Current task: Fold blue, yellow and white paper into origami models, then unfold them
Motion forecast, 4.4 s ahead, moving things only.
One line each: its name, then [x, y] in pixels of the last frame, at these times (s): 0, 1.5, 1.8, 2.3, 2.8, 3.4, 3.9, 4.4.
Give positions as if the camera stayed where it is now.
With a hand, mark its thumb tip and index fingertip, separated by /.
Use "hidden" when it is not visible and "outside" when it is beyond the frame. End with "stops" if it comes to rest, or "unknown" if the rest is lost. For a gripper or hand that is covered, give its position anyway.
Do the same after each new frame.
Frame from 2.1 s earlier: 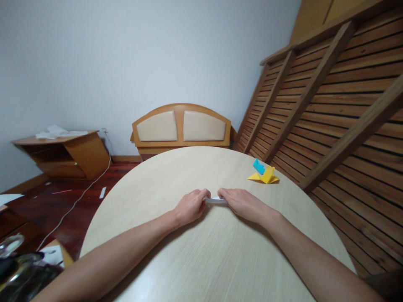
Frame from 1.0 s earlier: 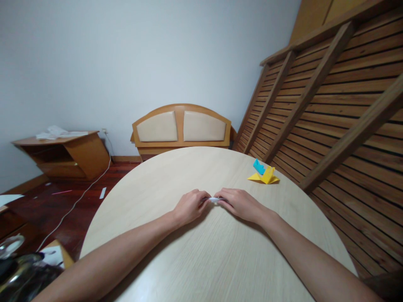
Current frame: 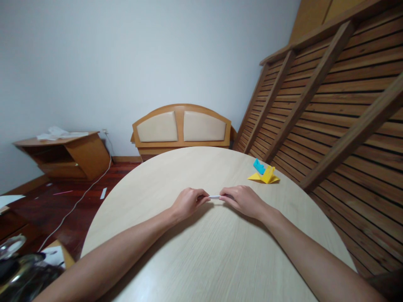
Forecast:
white origami paper: [214, 198] [221, 196] [214, 183] [210, 189] [209, 180] [243, 171] [246, 173] [246, 173]
left hand: [209, 198]/[209, 200] [201, 196]/[204, 198] [200, 192]/[199, 193] [209, 200]/[210, 204] [207, 200]/[211, 197] [207, 201]/[211, 197] [207, 204]/[210, 194] [209, 206]/[211, 193]
right hand: [220, 197]/[221, 200] [235, 193]/[234, 197] [235, 184]/[231, 183] [216, 199]/[210, 195] [225, 193]/[221, 190] [251, 182]/[251, 180] [227, 192]/[226, 182] [216, 205]/[215, 189]

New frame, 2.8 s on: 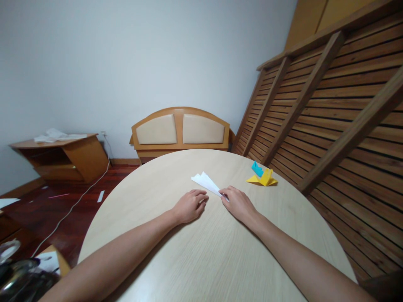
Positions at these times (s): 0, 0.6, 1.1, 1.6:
white origami paper: [208, 183] [241, 174] [244, 176] [244, 176]
right hand: [223, 196]/[219, 193] [249, 185]/[248, 183] [225, 194]/[224, 185] [215, 207]/[213, 192]

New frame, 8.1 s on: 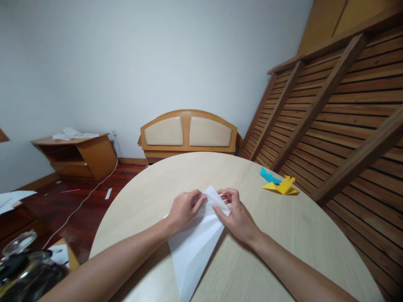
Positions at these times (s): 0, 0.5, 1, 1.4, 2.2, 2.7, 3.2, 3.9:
white origami paper: [198, 239] [198, 238] [204, 229] [204, 230] [213, 225] [220, 243] [224, 250] [222, 257]
left hand: [204, 197]/[202, 203] [196, 190]/[195, 195] [193, 187]/[192, 193] [193, 188]/[192, 193] [194, 191]/[194, 191] [207, 207]/[207, 193] [207, 208]/[205, 207] [201, 209]/[203, 212]
right hand: [215, 206]/[219, 193] [207, 230]/[215, 220] [222, 211]/[218, 206] [219, 210]/[220, 211] [237, 192]/[233, 193] [226, 198]/[220, 196] [230, 197]/[227, 199] [227, 212]/[225, 215]

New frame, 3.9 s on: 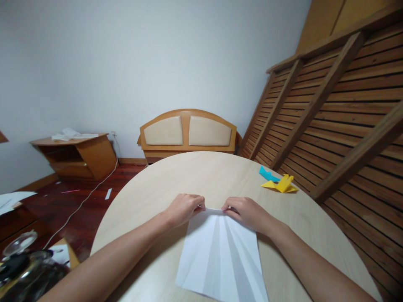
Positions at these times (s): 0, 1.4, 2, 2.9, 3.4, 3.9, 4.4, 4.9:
white origami paper: [221, 254] [190, 198] [184, 196] stops
yellow origami model: [282, 185] [268, 185] [211, 214] [214, 233] [215, 233] [217, 235] [222, 208] [218, 202]
left hand: [200, 208]/[203, 211] [195, 197]/[195, 187] [218, 209]/[219, 207] [219, 228]/[223, 232] [218, 229]/[223, 233] [227, 239]/[225, 214] [220, 222]/[215, 208] [212, 207]/[216, 208]
right hand: [226, 210]/[224, 213] [270, 186]/[268, 183] [217, 208]/[210, 195] [232, 230]/[224, 214] [232, 228]/[223, 217] [221, 204]/[219, 213] [237, 189]/[231, 184] [210, 218]/[212, 203]

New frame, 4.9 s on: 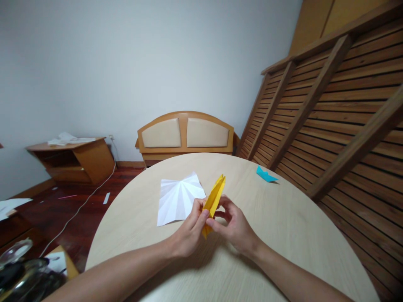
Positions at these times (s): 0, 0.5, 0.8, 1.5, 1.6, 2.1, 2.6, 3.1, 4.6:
left hand: [209, 208]/[213, 208] [213, 214]/[212, 215] [208, 205]/[212, 205] [217, 212]/[208, 213] [216, 211]/[210, 214] [213, 207]/[215, 211] stops
right hand: [207, 219]/[209, 204] [211, 213]/[208, 204] [211, 208]/[209, 207] [216, 204]/[220, 205] [215, 208]/[216, 202] [222, 200]/[221, 193] [220, 203]/[221, 195] [221, 204]/[218, 201] [218, 210]/[214, 210]

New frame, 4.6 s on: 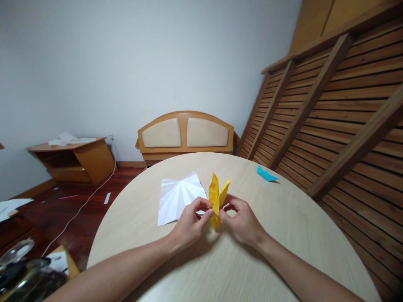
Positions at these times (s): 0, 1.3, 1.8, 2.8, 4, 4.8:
yellow origami model: [217, 202] [211, 208] [213, 209] [211, 201] [216, 198] [213, 204]
left hand: [214, 209]/[213, 209] [214, 214]/[215, 204] [216, 219]/[216, 208] [210, 203]/[203, 206] [205, 204]/[209, 199] [202, 203]/[210, 200]
right hand: [218, 209]/[214, 209] [217, 204]/[214, 202] [220, 207]/[219, 210] [232, 189]/[240, 194] [222, 195]/[219, 196] [225, 204]/[219, 196]

